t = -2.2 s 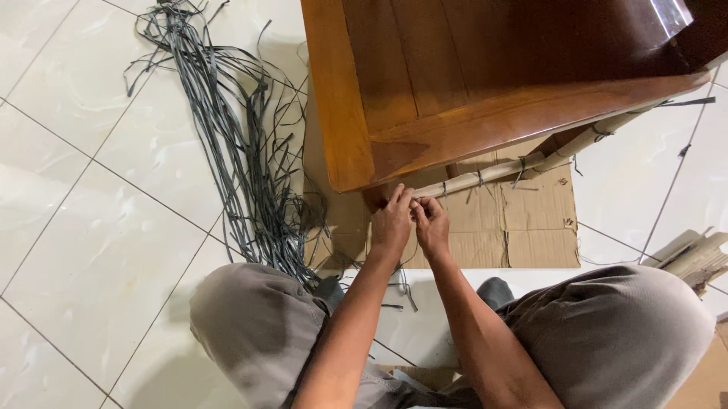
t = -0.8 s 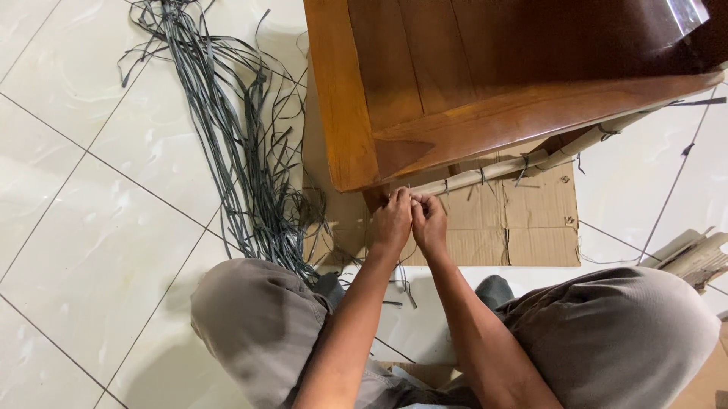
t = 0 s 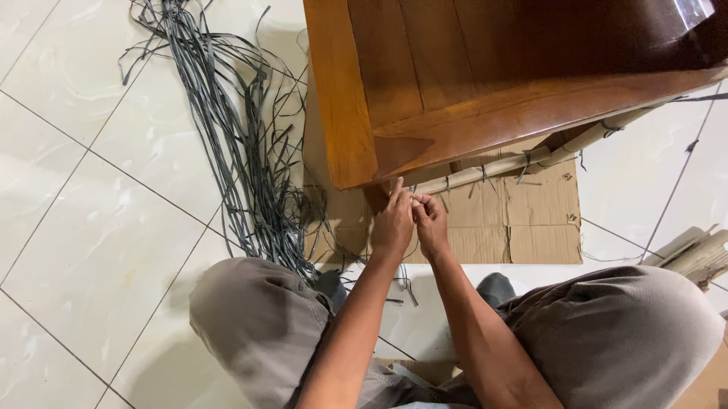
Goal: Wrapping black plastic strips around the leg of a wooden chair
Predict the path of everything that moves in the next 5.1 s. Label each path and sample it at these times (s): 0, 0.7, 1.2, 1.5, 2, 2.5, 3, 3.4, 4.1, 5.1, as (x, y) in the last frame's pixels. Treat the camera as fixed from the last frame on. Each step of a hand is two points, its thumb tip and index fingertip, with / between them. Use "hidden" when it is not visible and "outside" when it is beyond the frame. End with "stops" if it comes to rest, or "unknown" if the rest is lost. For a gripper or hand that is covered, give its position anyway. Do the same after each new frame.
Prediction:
wooden chair: (494, 72) (494, 72) (494, 72) (494, 72) (494, 72) (494, 72) (494, 72) (498, 62) (483, 83) (411, 96)
large flat cardboard sheet: (457, 191) (457, 191) (457, 191) (457, 191) (457, 191) (457, 191) (457, 191) (457, 191) (457, 191) (408, 198)
short black plastic strip: (413, 193) (411, 193) (412, 199) (417, 199) (420, 206) (417, 211) (393, 255) stops
left hand: (408, 205)/(410, 201) (408, 203)/(408, 201) (412, 203)/(404, 192) (415, 202)/(404, 189) (412, 207)/(403, 188) (405, 214)/(415, 205) (357, 222)/(366, 222) (319, 173)/(344, 153) (318, 96)/(336, 85) (350, 109)/(367, 91)
right hand: (413, 200)/(412, 197) (411, 200)/(411, 198) (413, 204)/(413, 202) (416, 207)/(414, 206) (419, 219)/(416, 219) (428, 234)/(427, 240) (488, 190)/(490, 186) (488, 162)/(548, 143) (442, 171)/(534, 147) (512, 121)/(568, 79)

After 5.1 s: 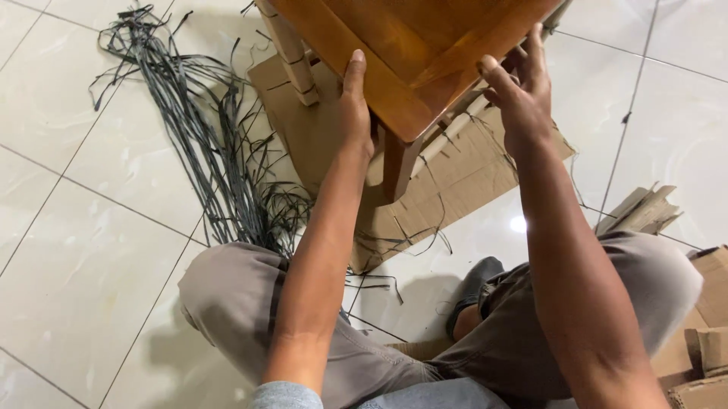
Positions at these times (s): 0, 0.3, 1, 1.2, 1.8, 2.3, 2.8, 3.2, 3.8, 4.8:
wooden chair: (409, 45) (419, 59) stops
large flat cardboard sheet: (409, 148) (416, 128) stops
black plastic strip: hidden hidden hidden hidden (383, 259) (381, 282) (369, 293) (386, 257) (433, 218) (507, 269)
left hand: (358, 59)/(366, 55) (356, 93)/(362, 92) (353, 251)/(349, 227) (333, 245)/(314, 227) (321, 221)/(320, 224) (363, 261)/(365, 260) (352, 264)/(350, 263) (393, 242)/(392, 232) (429, 200)/(426, 198) (491, 252)/(488, 249)
right hand: (493, 65)/(533, 29) (460, 173)/(469, 165) (354, 291)/(352, 268) (346, 281)/(338, 268) (401, 235)/(413, 239) (382, 275)/(385, 275) (373, 284)/(378, 281) (388, 267)/(392, 265) (447, 225)/(441, 222) (563, 265)/(557, 271)

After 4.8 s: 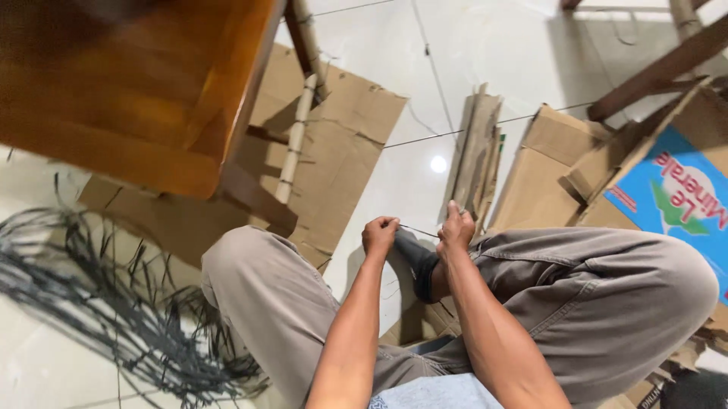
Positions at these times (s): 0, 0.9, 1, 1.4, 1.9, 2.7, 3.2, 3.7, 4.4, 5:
curled cardboard sleeve: (475, 153) (475, 153) (475, 153) (490, 152) (499, 116) (376, 153) (320, 177) (286, 198) (281, 193) (269, 188)
black plastic strip: (417, 231) (477, 212) (479, 209) (454, 233) (441, 211) (394, 226) (340, 211) (313, 219) (300, 207) (297, 212)
left hand: (398, 223)/(396, 222) (401, 229)/(400, 227) (402, 229)/(401, 227) (400, 230)/(400, 229) (408, 208)/(409, 206) (393, 182)/(378, 164) (328, 206)/(313, 186) (291, 212)/(268, 193) (274, 197)/(272, 185) (288, 182)/(259, 169)
right hand: (454, 203)/(453, 210) (482, 216)/(489, 221) (482, 204)/(487, 208) (467, 206)/(469, 205) (471, 189)/(476, 197) (393, 217)/(387, 213) (334, 183)/(329, 188) (300, 178)/(299, 191) (273, 188)/(277, 163) (281, 185)/(274, 168)

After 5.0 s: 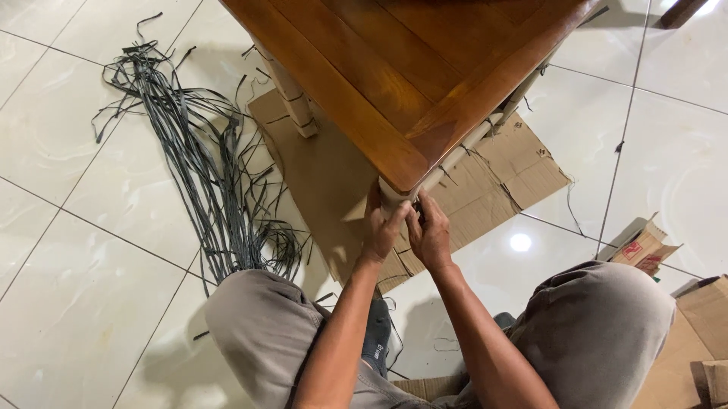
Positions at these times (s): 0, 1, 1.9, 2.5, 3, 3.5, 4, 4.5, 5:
curled cardboard sleeve: (395, 202) (396, 204) (397, 199) (394, 202) (391, 210) (388, 217) (390, 217) (392, 215) (391, 210)
black plastic strip: (409, 239) (438, 211) (432, 190) (413, 199) (392, 196) (379, 194) (368, 183) (363, 186) (373, 202)
left hand: (414, 207)/(394, 181) (423, 197)/(403, 175) (426, 192)/(404, 178) (409, 201)/(386, 169) (398, 205)/(400, 195) (371, 178)/(382, 176) (370, 178)/(373, 172) (357, 178)/(362, 179) (378, 196)/(371, 193)
right hand: (410, 208)/(412, 189) (458, 190)/(456, 179) (429, 178)/(416, 179) (396, 210)/(396, 179) (390, 204)/(399, 185) (385, 205)/(394, 179) (387, 207)/(396, 179) (389, 210)/(397, 181) (386, 208)/(399, 170)

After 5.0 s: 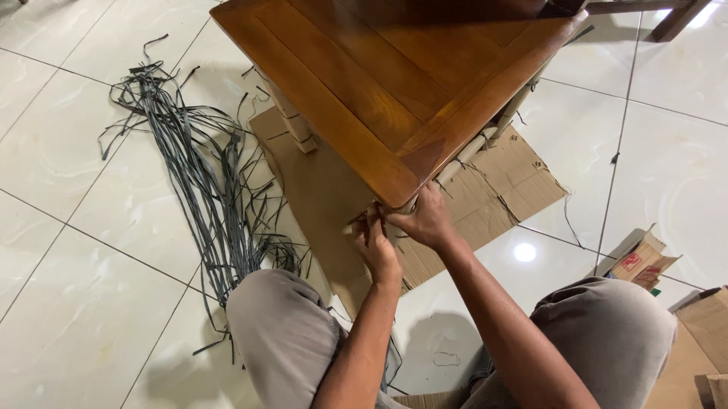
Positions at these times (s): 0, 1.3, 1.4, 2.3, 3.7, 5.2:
black plastic strip: (373, 214) (397, 213) (399, 214) (397, 224) (400, 225) (393, 226)
left hand: (378, 207)/(371, 204) (403, 214)/(402, 216) (404, 214)/(403, 215) (399, 223)/(396, 219) (403, 232)/(404, 228) (385, 223)/(390, 225)
right hand: (386, 219)/(400, 182) (409, 205)/(416, 204) (410, 205)/(414, 208) (406, 228)/(403, 234) (394, 212)/(399, 226) (399, 230)/(402, 230)

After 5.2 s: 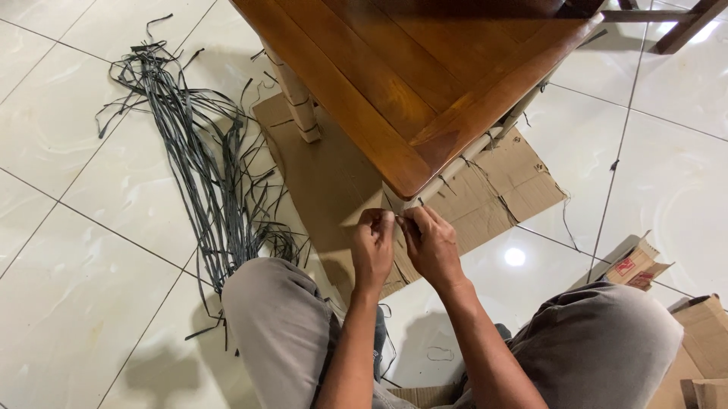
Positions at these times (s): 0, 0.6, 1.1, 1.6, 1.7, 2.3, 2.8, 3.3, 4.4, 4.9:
left hand: (388, 214)/(392, 217) (390, 213)/(390, 214) (390, 213)/(390, 211) (398, 227)/(400, 218) (399, 227)/(400, 221) (401, 225)/(401, 228) (391, 218)/(394, 221) (378, 210)/(382, 213) (381, 210)/(383, 218) (374, 204)/(373, 203)
right hand: (401, 221)/(404, 222) (401, 221)/(404, 222) (401, 223)/(401, 216) (406, 221)/(407, 223) (407, 220)/(407, 224) (409, 219)/(407, 224) (406, 222)/(405, 221) (426, 203)/(430, 194) (413, 229)/(401, 228) (411, 220)/(404, 215)

